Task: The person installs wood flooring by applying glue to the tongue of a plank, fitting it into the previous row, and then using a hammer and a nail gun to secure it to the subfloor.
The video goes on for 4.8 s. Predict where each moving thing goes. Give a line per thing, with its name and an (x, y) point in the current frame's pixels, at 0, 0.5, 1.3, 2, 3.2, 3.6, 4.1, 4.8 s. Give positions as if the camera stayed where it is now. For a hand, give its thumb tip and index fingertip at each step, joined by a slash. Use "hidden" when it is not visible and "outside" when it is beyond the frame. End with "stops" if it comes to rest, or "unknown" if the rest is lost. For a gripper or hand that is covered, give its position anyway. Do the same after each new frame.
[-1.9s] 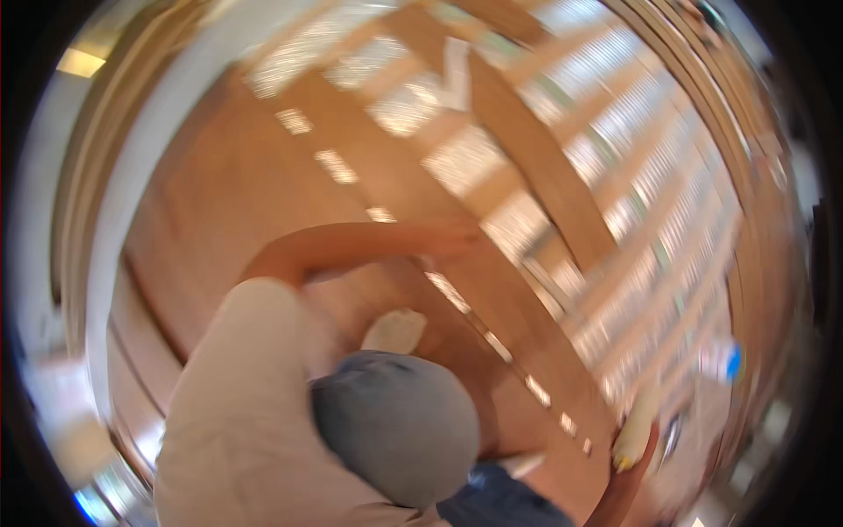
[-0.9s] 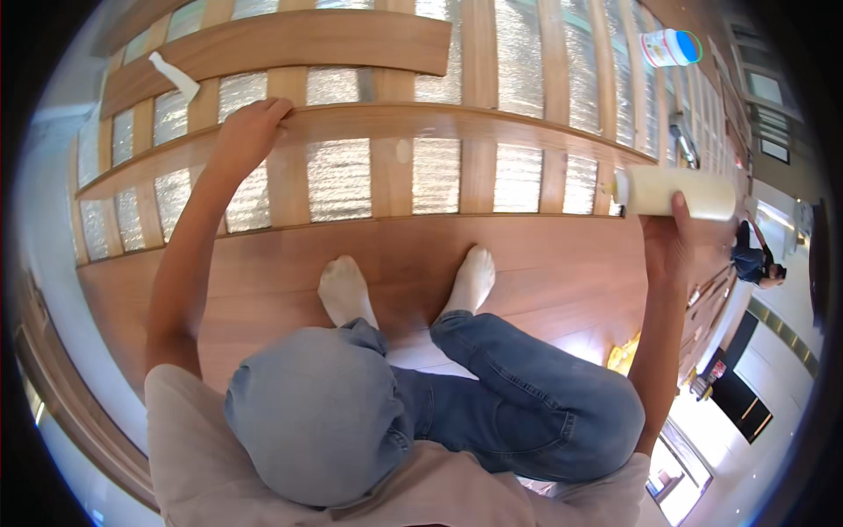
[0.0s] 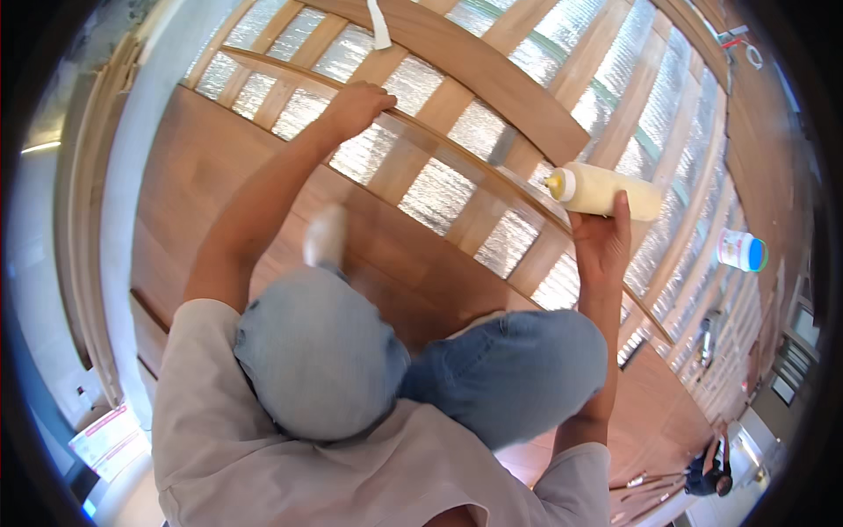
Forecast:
long wooden floor plank: (428, 142) (364, 103) (330, 82) (338, 88) (424, 151) (496, 187) (535, 207) (541, 205)
glue squeeze bottle: (606, 192) (456, 7) (242, 8) (236, 21) (584, 230) (667, 332) (696, 363) (675, 361)
left hand: (379, 110)/(384, 107) (324, 70)/(325, 71) (246, 53)/(249, 44) (248, 53)/(252, 43) (371, 126)/(377, 116) (422, 137)/(425, 128) (443, 139)/(446, 131) (438, 133)/(441, 122)
right hand: (622, 194)/(612, 180) (482, 0)/(486, 4) (245, 7)/outside (244, 30)/outside (564, 241)/(587, 237) (653, 323)/(667, 324) (684, 352)/(692, 353) (675, 357)/(674, 352)

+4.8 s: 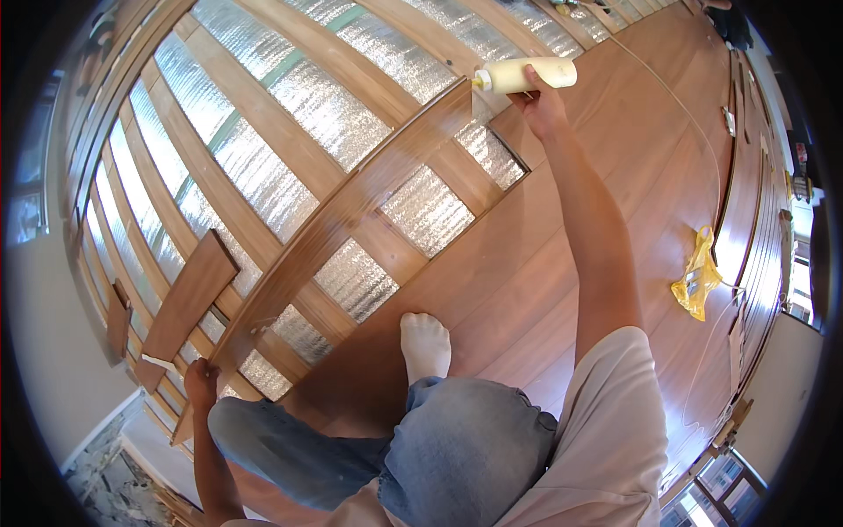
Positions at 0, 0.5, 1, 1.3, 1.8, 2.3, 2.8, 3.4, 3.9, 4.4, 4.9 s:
long wooden floor plank: (303, 250) (297, 238) (284, 260) (278, 314) (299, 339) (305, 336) (309, 332) (320, 323) (329, 310) (327, 311) (306, 319)
glue squeeze bottle: (527, 75) (513, 82) (526, 44) (545, 56) (528, 51) stops
left hand: (217, 371)/(208, 371) (217, 373)/(209, 375) (234, 395)/(230, 386) (261, 406)/(252, 382) (275, 388)/(265, 368) (272, 383)/(265, 364) (269, 383)/(256, 363) (254, 372)/(247, 374) (254, 375)/(243, 367) (250, 368)/(243, 361) (253, 367)/(244, 365)
right hand: (530, 68)/(527, 65) (510, 74)/(515, 77) (538, 42)/(524, 48) (561, 63)/(552, 65) (402, 192)/(395, 173) (407, 191)/(399, 176) (408, 188)/(401, 175) (407, 193)/(409, 186) (413, 198)/(407, 191) (418, 207)/(411, 190) (527, 181)/(544, 163)

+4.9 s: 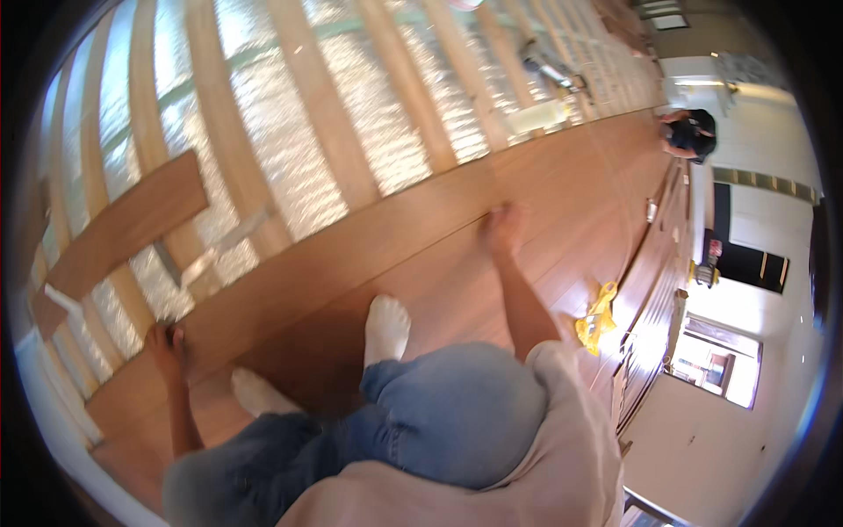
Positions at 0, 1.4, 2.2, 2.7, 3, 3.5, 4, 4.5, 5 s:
long wooden floor plank: (303, 277) (273, 281) (277, 297) stops
claw hammer: (580, 87) (580, 87) (580, 87) (580, 87) (587, 86) (606, 100) (611, 94) (311, 146) (190, 261)
left hand: (176, 330)/(165, 326) (181, 323)/(169, 314) (174, 367)/(170, 372) (214, 405)/(211, 412) (233, 419)/(230, 426) (227, 418)/(228, 424) (216, 392)/(207, 387) (195, 397)/(174, 393) (182, 392)/(160, 387)
right hand: (492, 211)/(507, 202) (545, 248)/(553, 248) (564, 118)/(562, 117) (550, 93)/(564, 91) (581, 103)/(585, 93) (608, 121)/(606, 123) (587, 106)/(587, 99) (308, 137)/(309, 130) (192, 257)/(191, 239)

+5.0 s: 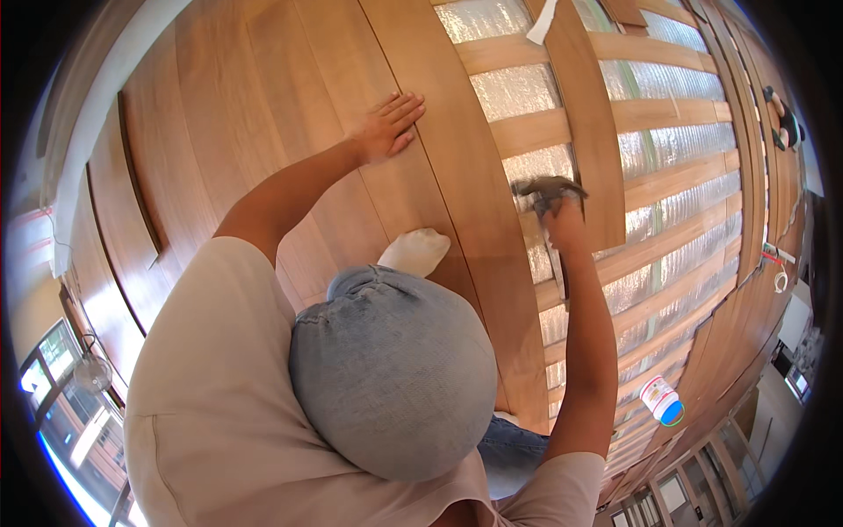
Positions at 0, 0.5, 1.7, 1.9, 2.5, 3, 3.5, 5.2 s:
claw hammer: (556, 224) (564, 208) (589, 245) (615, 329) (586, 370) (576, 387) (571, 390) (546, 142)
right hand: (548, 211)/(558, 208) (556, 205)/(562, 197) (583, 251)/(592, 246) (610, 336)/(616, 331) (581, 371)/(584, 366) (571, 387)/(575, 382) (566, 390)/(567, 384) (536, 143)/(547, 141)

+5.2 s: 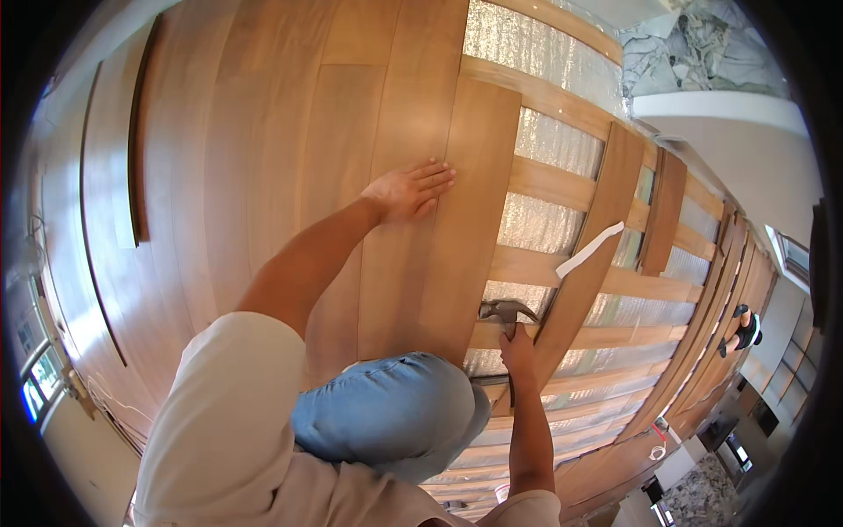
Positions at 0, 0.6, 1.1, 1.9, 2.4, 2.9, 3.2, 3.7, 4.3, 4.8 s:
claw hammer: (511, 340) (539, 57) (539, 72) (539, 247) (533, 253) (523, 268) stops
left hand: (431, 199)/(451, 181) (431, 206)/(451, 183) (430, 207)/(450, 185) (426, 198)/(447, 179) (427, 190)/(445, 177) (430, 182)/(446, 154) (418, 147)/(423, 117) (400, 122)/(414, 106) (372, 277)/(371, 261) (352, 333)/(349, 323)
right hand: (504, 332)/(513, 332) (531, 62)/(537, 59) (529, 79)/(534, 73) (532, 236)/(542, 245) (526, 241)/(536, 250) (521, 353)/(526, 353) (476, 477)/(474, 470) (354, 475)/(350, 469) (395, 486)/(396, 484) (429, 500)/(429, 500)

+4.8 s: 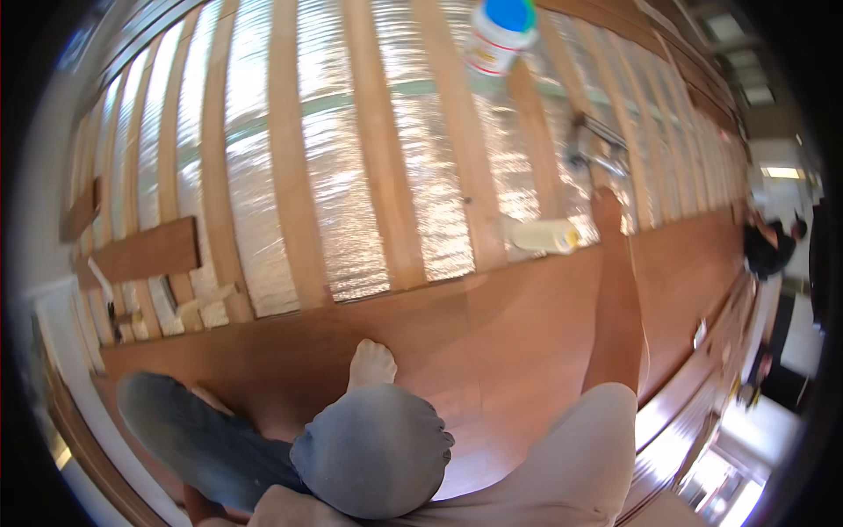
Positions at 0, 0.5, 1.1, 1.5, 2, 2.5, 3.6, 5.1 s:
silver pneumatic nail gun: (597, 148) (595, 150) (620, 166) (504, 197) (210, 303) (77, 327) (89, 356) (95, 338)
left hand: (239, 402)/(239, 402) (249, 453)/(247, 454) (229, 438)/(229, 438) (197, 425)/(200, 423) (167, 442)/(164, 444) (157, 442)/(157, 449) stops
right hand: (594, 194)/(598, 192) (602, 174)/(609, 159) (608, 181)/(616, 182) (487, 222)/(498, 213) (230, 322)/(250, 314) (70, 342)/(73, 337) (85, 363)/(86, 361) (84, 332)/(88, 331)

